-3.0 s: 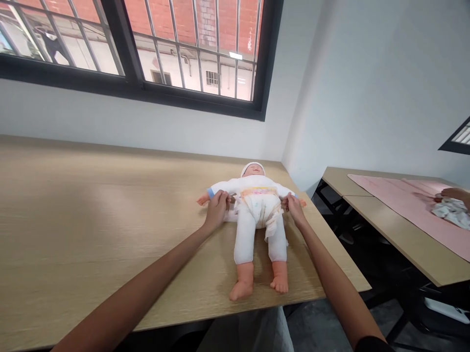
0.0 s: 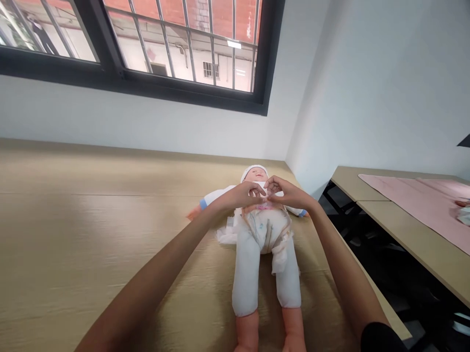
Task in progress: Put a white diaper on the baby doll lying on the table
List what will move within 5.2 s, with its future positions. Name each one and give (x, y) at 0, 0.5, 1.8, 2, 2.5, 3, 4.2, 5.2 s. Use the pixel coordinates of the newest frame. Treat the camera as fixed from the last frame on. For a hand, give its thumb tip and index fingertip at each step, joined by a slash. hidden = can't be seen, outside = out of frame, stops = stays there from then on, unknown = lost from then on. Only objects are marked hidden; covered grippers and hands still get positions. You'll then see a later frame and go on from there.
left hand: (266, 199)/(265, 198) (267, 196)/(264, 198) (270, 194)/(270, 190) (269, 196)/(270, 193) (267, 196)/(269, 191) (266, 195)/(268, 194) (251, 205)/(254, 201) (252, 194)/(249, 194)
right hand: (268, 199)/(265, 191) (276, 198)/(267, 183) (275, 201)/(272, 199) (276, 200)/(275, 199) (278, 195)/(274, 189) (278, 188)/(276, 185) (264, 211)/(263, 201) (264, 211)/(262, 201)

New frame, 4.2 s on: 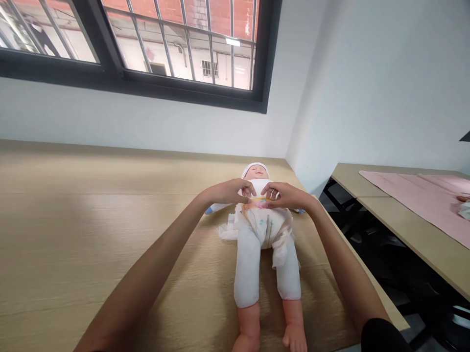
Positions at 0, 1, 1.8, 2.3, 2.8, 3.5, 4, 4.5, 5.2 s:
white diaper with colorful waistband: (264, 222) (265, 221) (265, 219) (264, 223) (259, 223) (260, 222) (258, 222) (256, 218) (256, 214)
left hand: (251, 201)/(254, 198) (252, 191)/(250, 191) (263, 196)/(250, 196) (287, 210)/(283, 200) (282, 223)/(283, 220) (284, 225)/(281, 221) (286, 224)/(281, 219) unknown
right hand: (264, 207)/(263, 198) (264, 208)/(263, 198) (282, 213)/(285, 211) (286, 211)/(282, 211) (283, 229)/(284, 225) (293, 229)/(289, 220) (284, 223)/(283, 211) (291, 219)/(288, 209) (299, 215)/(294, 209)

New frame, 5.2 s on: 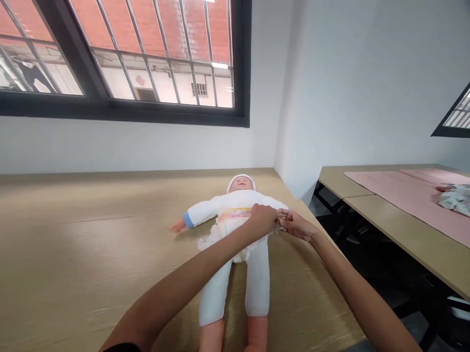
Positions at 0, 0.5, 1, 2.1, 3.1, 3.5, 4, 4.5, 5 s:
left hand: (273, 223)/(271, 227) (272, 222)/(274, 224) (279, 225)/(277, 227) (272, 227)/(270, 228) (291, 236)/(277, 232) (291, 237)/(279, 235) (287, 236)/(281, 238) (281, 235)/(270, 222) (276, 243)/(269, 225)
right hand: (280, 223)/(277, 217) (280, 219)/(281, 216) (280, 219)/(280, 217) (279, 213)/(283, 210) (270, 212)/(277, 204) (261, 213)/(267, 204) (255, 214)/(260, 208) (254, 188)/(258, 195) (258, 215)/(255, 210)

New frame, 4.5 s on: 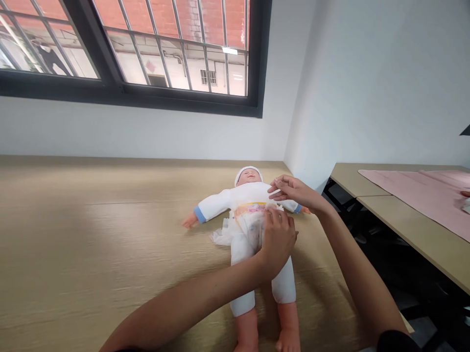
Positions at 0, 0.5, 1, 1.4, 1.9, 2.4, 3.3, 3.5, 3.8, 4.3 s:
left hand: (295, 230)/(284, 216) (289, 237)/(282, 220) (287, 234)/(281, 220) (292, 238)/(281, 220) stops
right hand: (272, 181)/(274, 188) (272, 208)/(269, 203) (275, 207)/(269, 203) (276, 205)/(269, 203) (278, 200)/(271, 199) (276, 205)/(268, 204) (275, 207)/(269, 202) (273, 207)/(268, 202) stops

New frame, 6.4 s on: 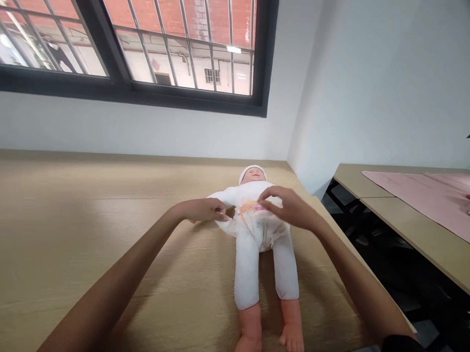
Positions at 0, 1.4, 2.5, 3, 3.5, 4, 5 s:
left hand: (228, 220)/(216, 220) (210, 212)/(223, 209) (254, 202)/(253, 200) (250, 207)/(251, 202) (249, 204)/(243, 206) (250, 200)/(245, 203) (243, 198)/(239, 201)
right hand: (261, 205)/(258, 207) (232, 221)/(232, 216) (248, 221)/(249, 213) (257, 206)/(253, 202) (257, 200)/(254, 194) (278, 210)/(276, 206) (242, 210)/(245, 214)

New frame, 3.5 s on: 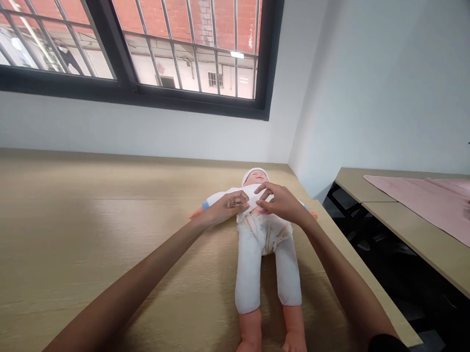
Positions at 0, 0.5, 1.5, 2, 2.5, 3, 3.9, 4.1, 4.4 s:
left hand: (253, 206)/(246, 208) (253, 202)/(249, 205) (246, 200)/(242, 203) (241, 205)/(239, 205) (244, 202)/(239, 205) (246, 206)/(242, 204) (241, 212)/(242, 203) (244, 214)/(245, 205) (246, 215)/(247, 202)
right hand: (260, 202)/(257, 196) (281, 213)/(279, 208) (245, 212)/(248, 216) (248, 207)/(250, 210) (246, 212)/(246, 207) (245, 210)/(251, 213) (243, 212)/(249, 215) (245, 209)/(246, 210) (249, 206)/(248, 207)

